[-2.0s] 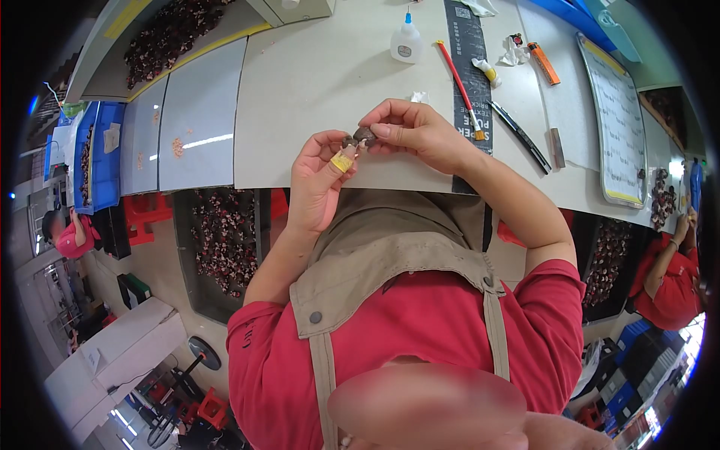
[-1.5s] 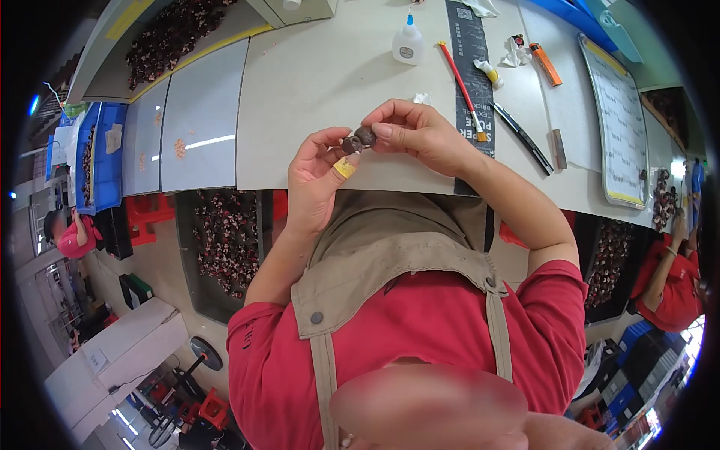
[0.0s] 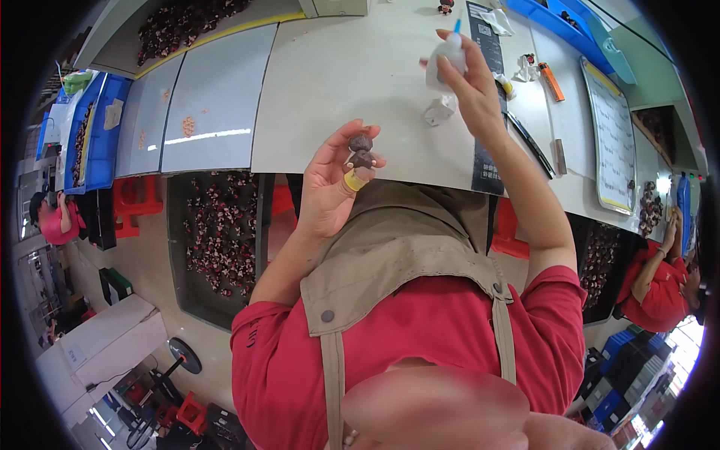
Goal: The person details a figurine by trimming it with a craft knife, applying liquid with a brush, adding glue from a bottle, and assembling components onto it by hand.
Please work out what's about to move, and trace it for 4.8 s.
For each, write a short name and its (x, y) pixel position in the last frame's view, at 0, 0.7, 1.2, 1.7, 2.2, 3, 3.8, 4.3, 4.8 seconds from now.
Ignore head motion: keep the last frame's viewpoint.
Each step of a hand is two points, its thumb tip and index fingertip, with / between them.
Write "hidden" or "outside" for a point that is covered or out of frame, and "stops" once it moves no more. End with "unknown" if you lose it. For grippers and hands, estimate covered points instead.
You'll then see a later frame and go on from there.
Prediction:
small brown figurine: (360, 152) (373, 153) (373, 155) (373, 154) (355, 155) (303, 169) (338, 161) (353, 160) (343, 168)
white glue bottle with blue nozzle: (447, 62) (453, 181) (450, 178) (450, 177) (432, 169) (323, 181) (432, 91) (409, 50) (407, 55)
left hand: (368, 174)/(361, 125) (381, 175)/(377, 132) (382, 177)/(372, 133) (383, 176)/(373, 131) (360, 176)/(358, 131) (298, 191)/(313, 143) (312, 171)/(356, 146) (325, 165)/(372, 150) (350, 201)/(338, 142)
right hand: (437, 63)/(440, 35) (444, 190)/(451, 166) (442, 186)/(456, 164) (441, 182)/(455, 161) (423, 178)/(440, 152) (323, 191)/(323, 160) (431, 100)/(431, 76) (398, 62)/(418, 43) (391, 123)/(402, 76)

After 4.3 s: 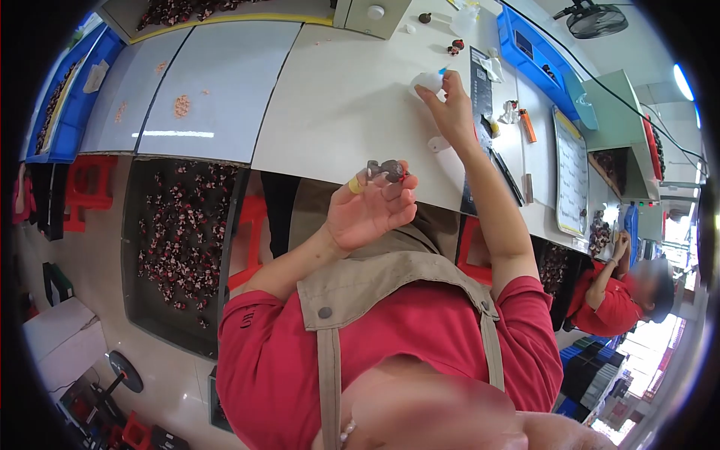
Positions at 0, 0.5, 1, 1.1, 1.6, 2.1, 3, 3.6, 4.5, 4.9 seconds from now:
small brown figurine: (386, 170) (393, 174) (425, 180) (432, 177) (441, 175) (456, 184) (459, 186) (460, 186) (454, 187) (452, 186)
left hand: (356, 170)/(404, 164) (394, 206)/(392, 149) (416, 213)/(399, 114) (427, 207)/(404, 111) (430, 167)/(430, 127) (453, 238)/(437, 119) (466, 222)/(469, 153) (467, 224)/(471, 153) (460, 226)/(464, 154) (457, 235)/(446, 129)
right hand: (418, 90)/(436, 78) (441, 143)/(446, 106) (424, 230)/(415, 143) (427, 227)/(423, 144) (430, 209)/(438, 147) (440, 206)/(452, 164) (444, 204)/(456, 167) (446, 202)/(457, 171) (439, 207)/(452, 168) (436, 208)/(447, 167)

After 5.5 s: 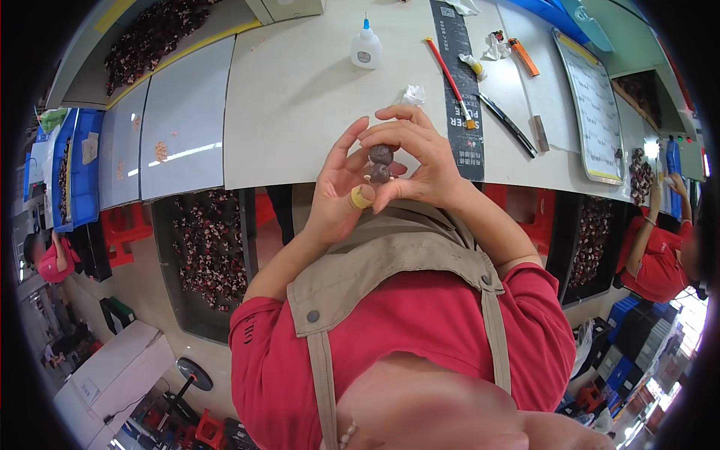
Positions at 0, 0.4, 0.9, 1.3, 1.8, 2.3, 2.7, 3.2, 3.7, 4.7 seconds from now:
small brown figurine: (380, 163) (374, 158) (375, 158) (373, 159) (344, 147) (318, 153) (331, 151) (332, 150) (333, 156) (345, 155)
left hand: (371, 189)/(366, 122) (352, 163)/(371, 123) (358, 166)/(361, 126) (364, 169)/(359, 127) (314, 146)/(347, 127) (281, 152)/(329, 142) (297, 148)/(340, 144) (303, 148)/(340, 136) (304, 156)/(339, 141) (332, 166)/(351, 135)
right hand: (376, 214)/(369, 142) (378, 195)/(372, 139) (389, 156)/(372, 136) (388, 160)/(373, 140) (413, 83)/(399, 66) (385, 34)/(360, 44) (380, 47)/(364, 51) (393, 40)/(368, 46) (427, 46)/(411, 47) (485, 92)/(491, 85)

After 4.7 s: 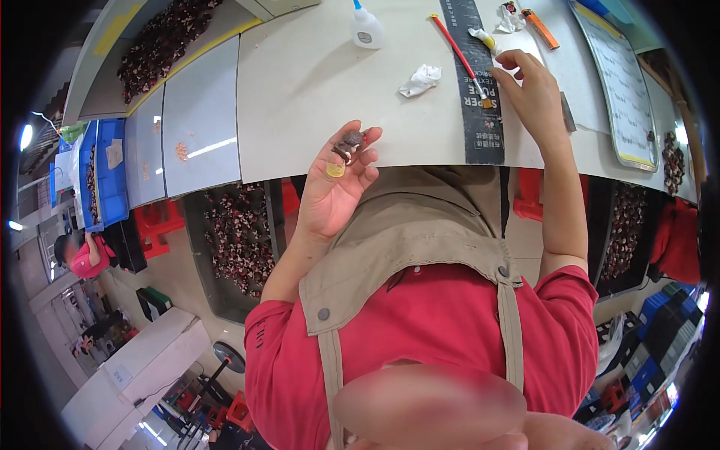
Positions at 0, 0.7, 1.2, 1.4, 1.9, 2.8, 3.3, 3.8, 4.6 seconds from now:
small brown figurine: (348, 145) (360, 147) (367, 153) (368, 152) (371, 152) (369, 154) (371, 154) (373, 160) (378, 162)
black craft knife: (533, 99) (506, 114) (420, 172) (421, 172) (422, 164) (416, 175) (416, 172) (412, 165) (416, 163)
left hand: (331, 157)/(355, 124) (359, 163)/(361, 122) (373, 171)/(367, 127) (373, 172)/(369, 126) (377, 173)/(372, 124) (375, 173)/(371, 126) (375, 172)/(372, 130) (354, 166)/(383, 144) (355, 158)/(387, 155)
right hand: (498, 68)/(504, 59) (483, 122)/(478, 100) (403, 177)/(395, 147) (405, 179)/(399, 154) (411, 174)/(404, 145) (406, 174)/(387, 143) (404, 176)/(389, 144) (419, 176)/(395, 146) (429, 172)/(406, 152)

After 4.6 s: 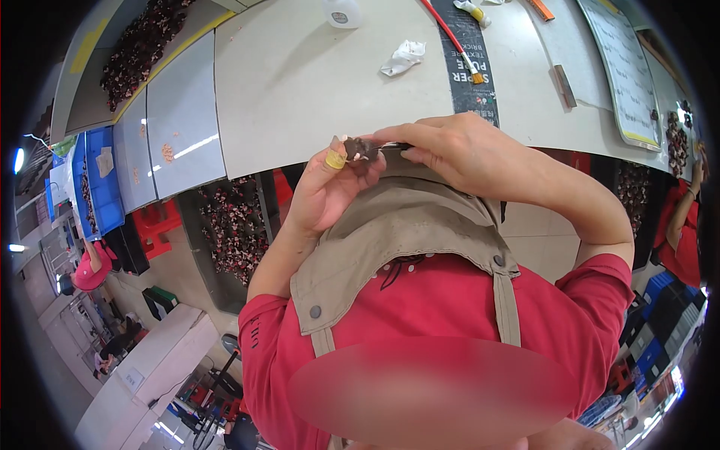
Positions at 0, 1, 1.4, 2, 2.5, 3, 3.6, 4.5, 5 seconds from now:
small brown figurine: (359, 148) (353, 142) (359, 147) (364, 149) (366, 150) stops
black craft knife: (401, 146) (492, 91) (454, 144) (452, 157) (454, 154) (452, 153) (453, 145) (452, 148) (464, 136)
left hand: (333, 146)/(369, 140) (321, 134)/(369, 131) (330, 141)/(369, 140) (334, 145)/(368, 143) (341, 145)/(374, 143) (343, 145)/(376, 143) (342, 143)/(376, 144) (344, 142)/(380, 145) (362, 162)/(380, 124)
right hand: (414, 156)/(388, 136) (454, 114)/(422, 102) (406, 143)/(394, 125) (397, 155)/(397, 142) (401, 156)/(401, 142) (402, 155)/(402, 142) (403, 150)/(405, 139) (404, 151)/(406, 140) (417, 135)/(417, 120)

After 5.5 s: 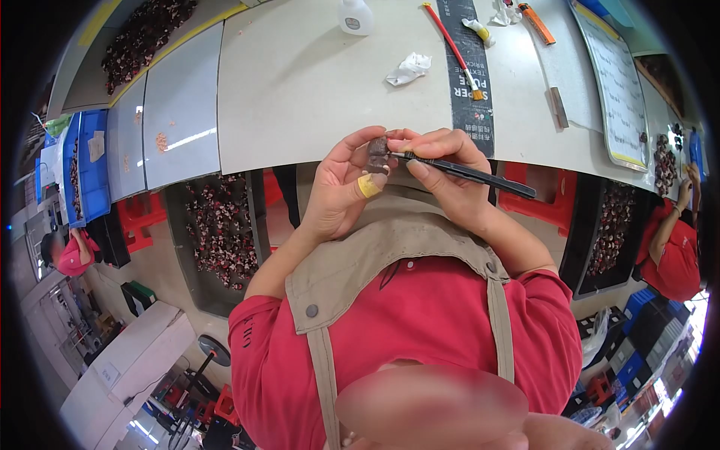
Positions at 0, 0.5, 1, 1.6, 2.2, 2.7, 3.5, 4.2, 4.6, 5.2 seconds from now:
small brown figurine: (378, 155) (375, 168) (370, 165) (348, 141) (327, 149) (348, 152) (355, 154) stops
white glue bottle with blue nozzle: (356, 16) (356, 16) (356, 16) (356, 16) (348, 17) (439, 107) (442, 131) (441, 135) (430, 149) (430, 156)
black craft knife: (465, 173) (472, 165) (529, 116) (519, 94) (509, 75) stops
left hand: (382, 178)/(378, 127) (391, 189)/(382, 144) (388, 186)/(377, 142) (360, 158)/(344, 121) (342, 172)/(327, 125) (362, 175)/(345, 129) unknown
right hand: (413, 166)/(419, 151) (424, 158)/(431, 146) (498, 99)/(491, 98) (476, 48)/(483, 36) (340, 30)/(356, 10) (450, 107)/(440, 88) (443, 132)/(448, 108) (435, 144)/(445, 113) (413, 161)/(430, 127) (416, 166)/(429, 132)

